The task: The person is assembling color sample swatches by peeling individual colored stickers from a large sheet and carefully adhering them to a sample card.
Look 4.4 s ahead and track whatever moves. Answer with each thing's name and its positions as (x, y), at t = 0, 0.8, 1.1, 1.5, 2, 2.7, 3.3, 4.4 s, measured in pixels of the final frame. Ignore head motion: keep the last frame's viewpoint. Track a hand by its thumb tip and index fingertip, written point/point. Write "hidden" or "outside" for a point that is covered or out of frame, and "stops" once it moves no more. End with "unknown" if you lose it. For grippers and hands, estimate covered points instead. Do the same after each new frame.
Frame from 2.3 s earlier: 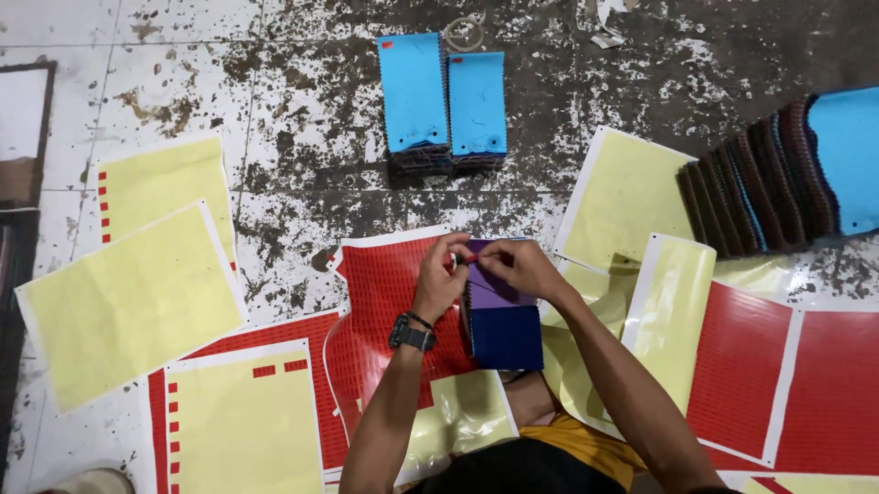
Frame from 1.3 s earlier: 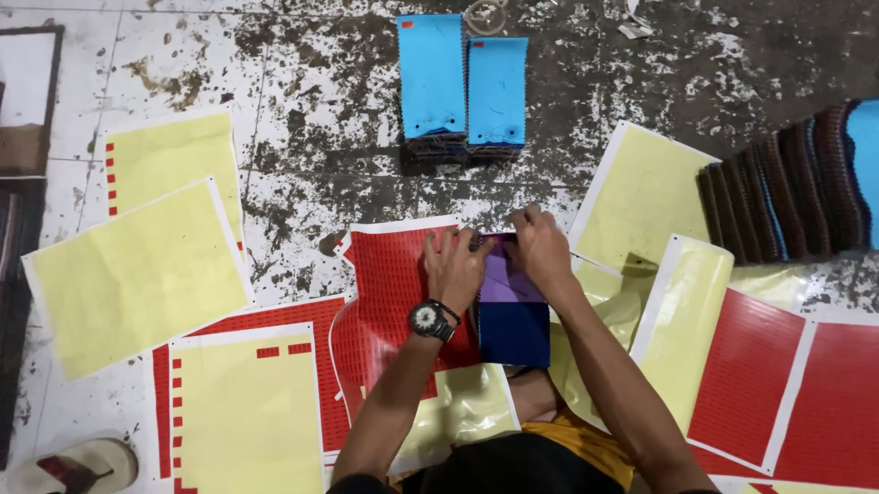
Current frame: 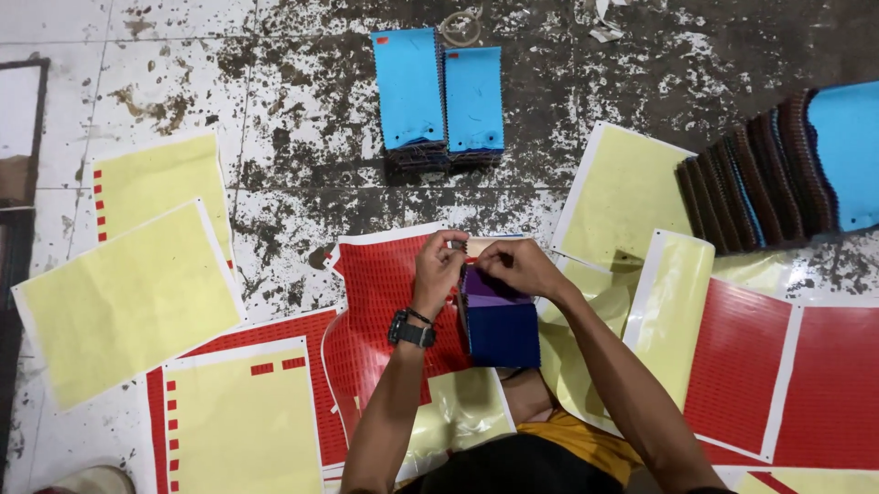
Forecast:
small red sticker: (468, 259) (478, 244) (474, 242) hidden hidden hidden hidden hidden
small red sticker: hidden hidden hidden hidden (473, 268) (476, 248) (474, 246) hidden
left hand: (458, 256)/(467, 239) (458, 263)/(473, 248) (458, 259)/(471, 250) (440, 261)/(451, 240) (455, 257)/(461, 235) (452, 264)/(463, 257) (456, 263)/(468, 248) (450, 248)/(455, 240)
right hand: (481, 269)/(477, 264) (483, 252)/(481, 252) (493, 246)/(486, 229) (492, 245)/(497, 250) (485, 273)/(481, 270) (484, 254)/(480, 253) (492, 248)/(488, 236) (486, 257)/(483, 255)

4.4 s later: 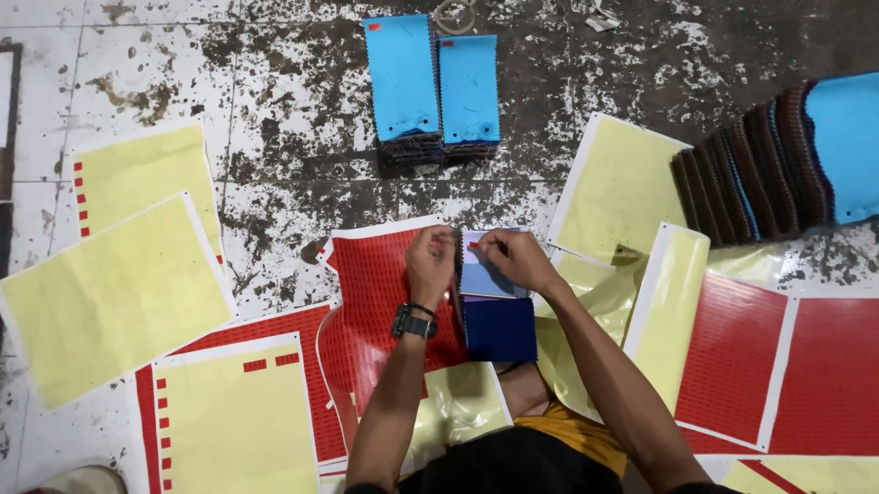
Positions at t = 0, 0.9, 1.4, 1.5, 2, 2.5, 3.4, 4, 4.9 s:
small red sticker: hidden hidden (443, 276) (452, 276) (468, 268) (471, 233) hidden hidden hidden
small red sticker: hidden hidden (441, 286) (450, 286) hidden hidden (441, 281) (466, 277) (466, 235)
left hand: (447, 239)/(452, 231) (454, 253)/(462, 240) (446, 236)/(457, 227) (452, 230)/(463, 224) (451, 228)/(456, 219) (466, 244)/(460, 223) (443, 232)/(445, 223) (452, 226)/(469, 227) (469, 243)/(461, 223)
right hand: (482, 248)/(479, 246) (491, 231)/(492, 236) (491, 274)/(487, 266) (484, 268)/(480, 261) (476, 268)/(470, 269) (482, 239)/(477, 239) (494, 286)/(495, 273) (471, 283)/(467, 279) (497, 246)/(494, 228)

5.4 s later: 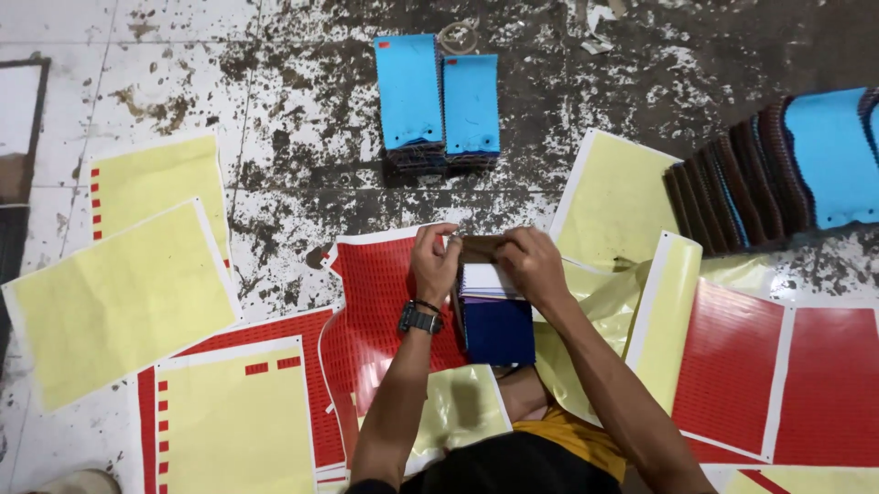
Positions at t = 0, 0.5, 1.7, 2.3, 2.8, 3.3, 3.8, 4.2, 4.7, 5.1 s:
half-used red sticker sheet: (706, 346) (706, 346) (706, 346) (706, 346) (704, 367) (681, 344) (696, 342) (704, 347) stops
small red sticker: hidden hidden hidden hidden hidden hidden (667, 352) (658, 346) (668, 327) (657, 319)
left hand: (456, 242)/(456, 229) (466, 249)/(481, 248) (467, 234)/(482, 247) (486, 246)/(482, 240) (673, 324)/(649, 270) (600, 327)/(583, 280) (645, 359)/(645, 338) (658, 350)/(656, 347) (676, 364)/(667, 327) (663, 346)/(657, 319)
right hand: (498, 248)/(499, 253) (493, 304)/(474, 260) (502, 347)/(496, 337) (493, 364)/(495, 333) (680, 375)/(692, 366) (663, 357)/(673, 352) (658, 351)/(668, 354) (665, 352)/(678, 353) (670, 365)/(672, 356) (664, 346)/(673, 347)

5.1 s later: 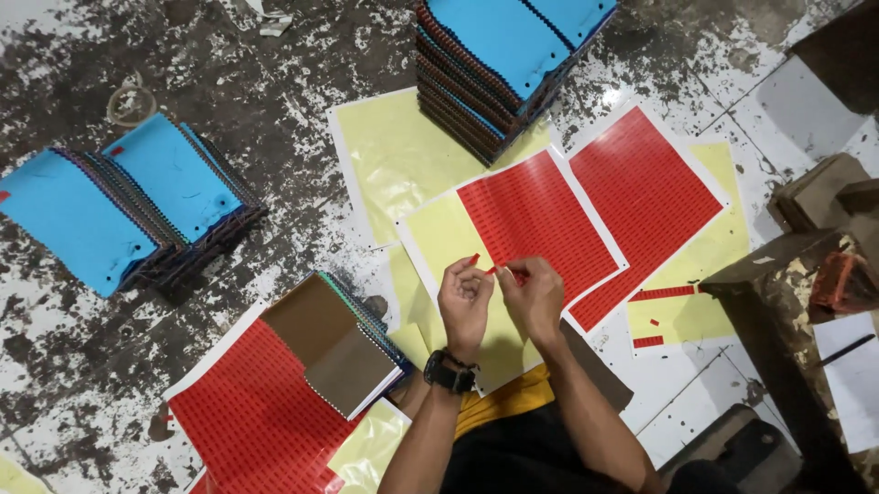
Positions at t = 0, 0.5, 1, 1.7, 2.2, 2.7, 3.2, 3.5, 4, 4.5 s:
small red sticker: (474, 258) (474, 240) (464, 246) (439, 230) (424, 233) (429, 233) (426, 236) (421, 235) (331, 293) (272, 325)
small red sticker: (490, 270) hidden hidden (460, 253) (458, 248) (460, 252) (458, 251) (441, 250) hidden hidden
small red sticker: hidden (507, 276) (480, 266) (474, 263) (474, 261) (474, 266) (474, 263) (455, 264) (357, 320) (308, 343)
small red sticker: hidden hidden hidden (496, 258) (470, 290) (455, 300) (450, 295) (435, 307) (357, 379) (309, 399)
small red sticker: hidden hidden hidden hidden hidden hidden hidden (439, 321) (359, 392) (313, 413)
left hand: (493, 278)/(474, 258) (503, 278)/(473, 238) (481, 274)/(455, 244) (478, 267)/(440, 238) (435, 251)/(420, 231) (436, 255)/(423, 235) (425, 253)/(422, 235) (417, 257)/(422, 241) (328, 322)/(359, 320) (274, 350)/(312, 343)
right hand: (498, 273)/(507, 266) (514, 292)/(509, 278) (494, 266)/(503, 263) (493, 262)/(501, 257) (472, 290)/(476, 294) (491, 251)/(502, 247) (468, 304)/(475, 301) (477, 286)/(485, 265) (376, 319)/(369, 317) (330, 334)/(321, 334)

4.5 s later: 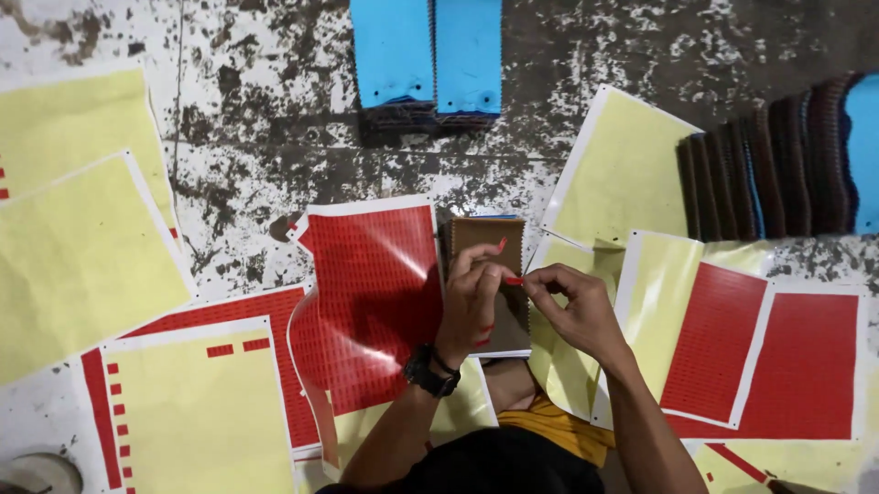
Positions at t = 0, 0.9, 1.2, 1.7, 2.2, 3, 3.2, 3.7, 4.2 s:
small red sticker: (501, 244) hidden hidden hidden hidden hidden hidden hidden (467, 251)
small red sticker: hidden hidden hidden hidden (461, 243) (464, 221) (463, 220) hidden hidden
small red sticker: (512, 281) (466, 226) (464, 223) (473, 223) hidden hidden hidden hidden hidden
small red sticker: (486, 328) hidden hidden hidden hidden hidden hidden hidden (438, 280)
small red sticker: (482, 342) hidden hidden hidden hidden hidden hidden hidden (430, 294)
left hand: (495, 267)/(514, 284) (445, 250)/(450, 242) (453, 243)/(462, 233) (452, 244)/(459, 224) (450, 258)/(451, 218) (442, 251)/(455, 237) (447, 248)/(464, 230) (437, 251)/(447, 223) (441, 250)/(453, 221)
right hand: (531, 288)/(524, 282) (478, 234)/(474, 235) (474, 236)/(472, 233) (478, 227)/(475, 219) (478, 259)/(472, 243) (474, 230)/(472, 228) (472, 232)/(469, 230) (487, 227)/(484, 221) (486, 263)/(476, 250)

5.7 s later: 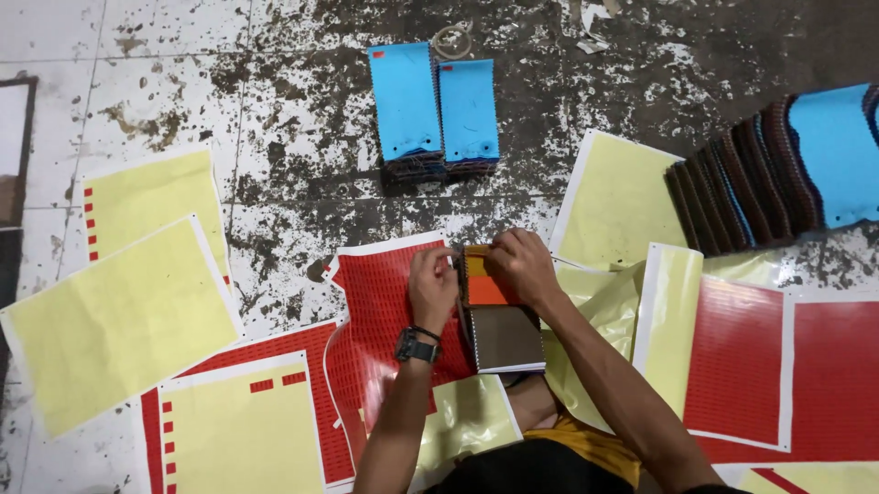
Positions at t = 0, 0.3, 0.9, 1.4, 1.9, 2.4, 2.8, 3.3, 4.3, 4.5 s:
small red sticker: hidden (444, 293) (458, 294) (453, 293) (449, 293) (444, 292) (470, 286) (480, 261) (475, 252) hidden
small red sticker: hidden (440, 305) (454, 306) (450, 305) (445, 304) (440, 303) (465, 297) hidden hidden (440, 298)
small red sticker: hidden (467, 273) (476, 272) (475, 255) (472, 253) hidden hidden hidden hidden hidden
left hand: (448, 275)/(455, 255) (449, 266)/(451, 245) (462, 262)/(466, 248) (457, 271)/(467, 266) (460, 272)/(471, 260) (454, 260)/(457, 251) (472, 260)/(478, 248) (450, 258)/(454, 248) (451, 272)/(458, 265) (443, 260)/(448, 247)
right hand: (485, 257)/(491, 257) (488, 287)/(484, 277) (485, 278)/(483, 274) (483, 260)/(482, 261) (489, 259)/(485, 244) (490, 309)/(489, 298) (478, 288)/(473, 286) (488, 260)/(487, 262) (496, 257)/(496, 259) (497, 300)/(498, 291)

